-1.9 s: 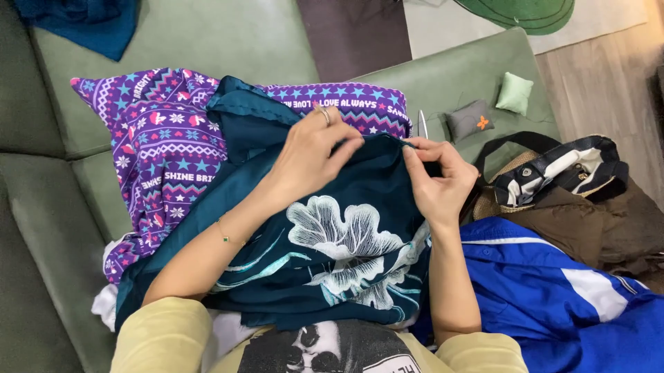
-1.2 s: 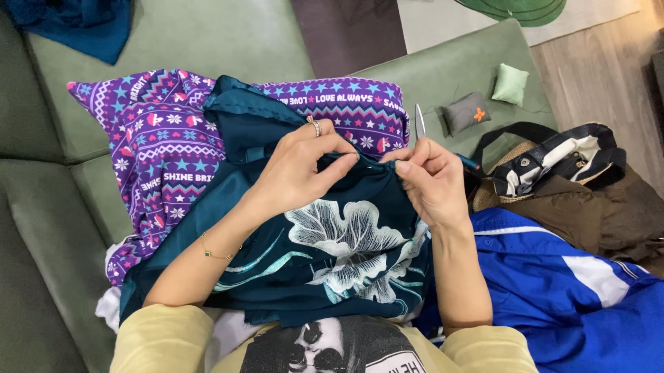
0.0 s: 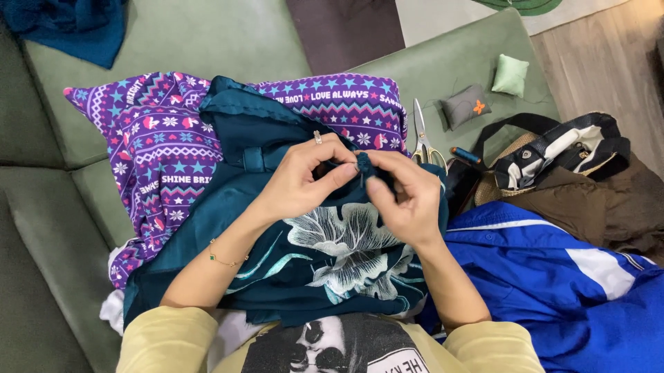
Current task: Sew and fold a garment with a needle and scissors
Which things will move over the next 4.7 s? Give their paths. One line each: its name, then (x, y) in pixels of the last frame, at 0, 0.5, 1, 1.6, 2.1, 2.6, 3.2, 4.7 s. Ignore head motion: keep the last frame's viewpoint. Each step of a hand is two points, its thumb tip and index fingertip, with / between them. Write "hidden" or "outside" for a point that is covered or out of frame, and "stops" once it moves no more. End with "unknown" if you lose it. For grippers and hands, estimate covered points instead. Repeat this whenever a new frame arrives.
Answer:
teal embroidered satin garment: (306, 226) (302, 227) (290, 219) (288, 221) (293, 218) (322, 216) (318, 205) (311, 201)
sewing needle with thread: (362, 176) (375, 189) hidden hidden hidden hidden hidden (378, 124)
left hand: (355, 163)/(361, 170) (353, 165)/(358, 170) (302, 145)/(298, 155) (291, 147)/(297, 156) (328, 155)/(315, 169) (379, 125)/(371, 116) (332, 120)/(332, 122) (318, 108)/(328, 108)
right hand: (367, 174)/(365, 159) (375, 191)/(378, 207) (609, 331)/(580, 303) unknown

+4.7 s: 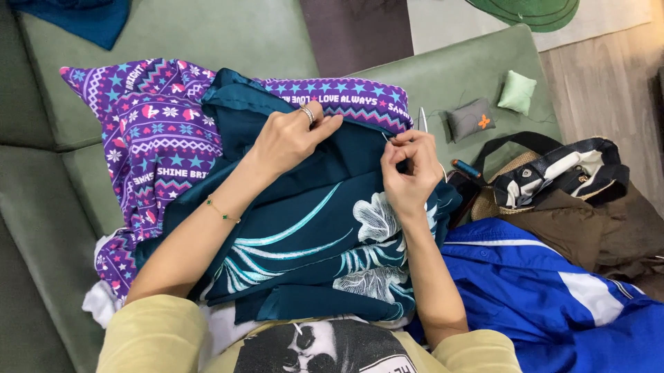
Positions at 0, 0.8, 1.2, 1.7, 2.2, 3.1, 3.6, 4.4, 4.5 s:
sewing needle with thread: (386, 138) (366, 132) (356, 129) (382, 131) hidden hidden hidden hidden hidden
left hand: (327, 116)/(336, 116) (332, 115)/(343, 118) (324, 114)/(334, 116) (325, 113)/(327, 119) (334, 124)/(339, 122) (341, 113)/(332, 116) (342, 114)/(335, 116) (358, 135)/(354, 134) (359, 144)/(356, 145)
right hand: (391, 140)/(395, 162) (401, 132)/(424, 145) (367, 133)/(384, 147) (391, 130)/(396, 158) (402, 131)/(417, 147) (399, 122)/(384, 122) (386, 121)/(376, 124) (371, 124)/(360, 125) (379, 128)/(371, 124)

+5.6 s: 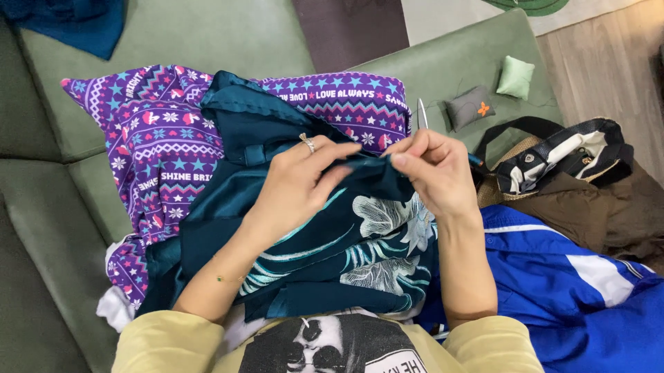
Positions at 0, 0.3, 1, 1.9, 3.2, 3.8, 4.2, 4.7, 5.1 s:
teal embroidered satin garment: (316, 224) (319, 213) (319, 207) (319, 208) (319, 208) (318, 208) (318, 209) (324, 212) (322, 216)
sewing needle with thread: hidden hidden hidden hidden hidden hidden hidden (379, 136) (389, 150)
left hand: (346, 161)/(360, 149) (345, 124)/(358, 115) (347, 106)/(359, 103) (359, 115)/(358, 108) (357, 99)/(363, 101) (374, 105)/(359, 104) (371, 110)/(372, 103) (372, 144)/(375, 140) (364, 147)/(365, 144)
right hand: (390, 159)/(405, 164) (405, 131)/(416, 143) (409, 125)/(418, 135) (413, 127)/(425, 139) (413, 119)/(424, 131) (416, 121)/(427, 135) (413, 121)/(423, 135) (396, 139)/(407, 153) (404, 150)/(421, 164)

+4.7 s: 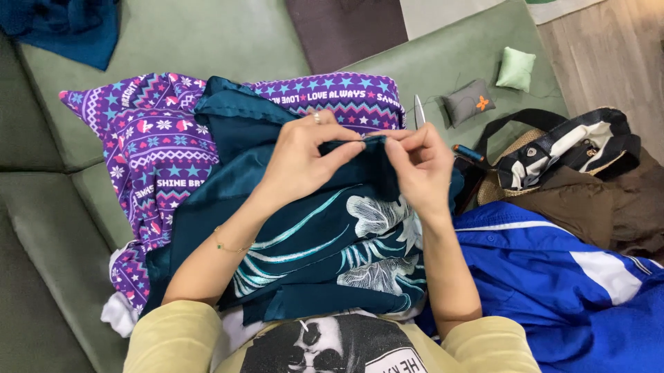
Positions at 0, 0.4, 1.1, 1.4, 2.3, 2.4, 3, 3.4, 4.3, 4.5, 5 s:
teal embroidered satin garment: (313, 216) (311, 219) (310, 221) (312, 226) (312, 234) (312, 234) (304, 219) (304, 219) (315, 213) (310, 211) (308, 207)
sewing needle with thread: (367, 137) (378, 150) (372, 153) (365, 161) (363, 188) hidden hidden hidden hidden hidden hidden
left hand: (359, 145)/(362, 140) (350, 149)/(351, 146) (350, 158)/(351, 154) (352, 170)/(361, 166) (354, 175)/(357, 175) (355, 178)/(359, 177) (316, 164)/(312, 165) (309, 158)/(302, 166) (361, 130)/(353, 124) (352, 125)/(346, 117) (314, 118)/(320, 108)
right hand: (385, 139)/(396, 152) (393, 150)/(410, 164) (387, 155)/(403, 168) (373, 159)/(385, 173) (350, 184)/(361, 168) (354, 171)/(361, 168) (381, 287)/(377, 298) outside (401, 122)/(402, 120) (383, 118)/(383, 116) (378, 124)/(376, 118)

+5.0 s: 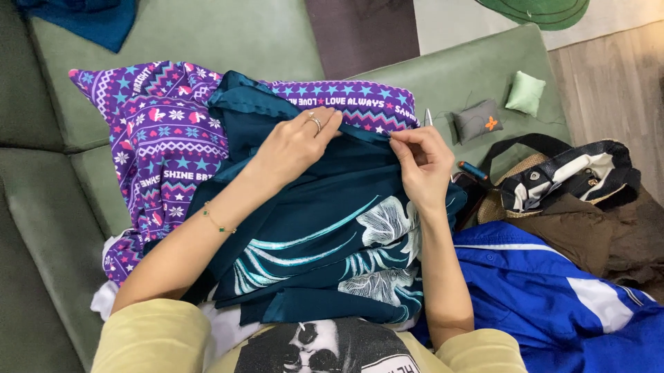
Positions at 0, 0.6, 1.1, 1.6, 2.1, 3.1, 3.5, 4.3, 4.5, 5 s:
teal embroidered satin garment: (317, 212) (317, 210) (318, 211) (318, 210) (317, 206) (333, 213) (333, 214) (312, 216) (308, 188) (310, 192)
gold-handled scissors: (428, 119) (428, 119) (428, 119) (428, 119) (428, 119) (428, 119) (428, 119) (428, 119) (464, 117) (455, 135)
left hand: (333, 124)/(340, 115) (336, 118)/(341, 116) (330, 115)/(343, 114) (324, 113)/(334, 116) (290, 98)/(305, 101) (403, 106)/(398, 110) (397, 160)/(370, 189) (373, 201)/(376, 202) (367, 223)/(370, 222) (351, 249)/(396, 229)
right hand: (395, 136)/(394, 130) (529, 144)/(528, 143) (581, 171)/(579, 171) (570, 163)/(570, 164) (431, 156)/(433, 154) (528, 366)/(539, 362) outside (440, 177)/(451, 158) (432, 178)/(450, 165) (433, 184)/(445, 165)

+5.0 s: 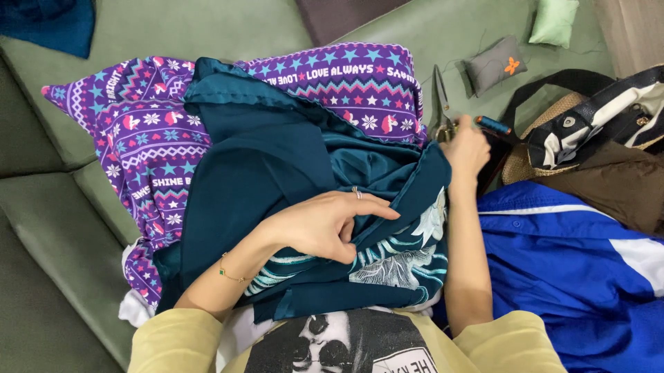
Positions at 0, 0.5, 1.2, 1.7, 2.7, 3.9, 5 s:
teal embroidered satin garment: (296, 189) (298, 186) (287, 185) (293, 191) (297, 196) (302, 193) (372, 175)
gold-handled scissors: (444, 112) (604, 194) (380, 268) (380, 265) (385, 267) (448, 97) (448, 97)
gray pincushion with orange flower: (495, 65) (495, 65) (495, 65) (495, 65) (495, 65) (495, 65) (542, 124)
left hand: (349, 245)/(398, 218) (344, 240)/(362, 223) (316, 227)/(308, 189) (311, 229)/(311, 191) (317, 236)/(317, 196) (353, 264)/(366, 246) (502, 131)/(537, 92)
right hand: (446, 149)/(459, 125) (610, 175)/(609, 184) (391, 271)/(385, 286) (423, 284)/(387, 281) (410, 293)/(384, 290) (482, 194)/(482, 191) (493, 330)/(500, 314)

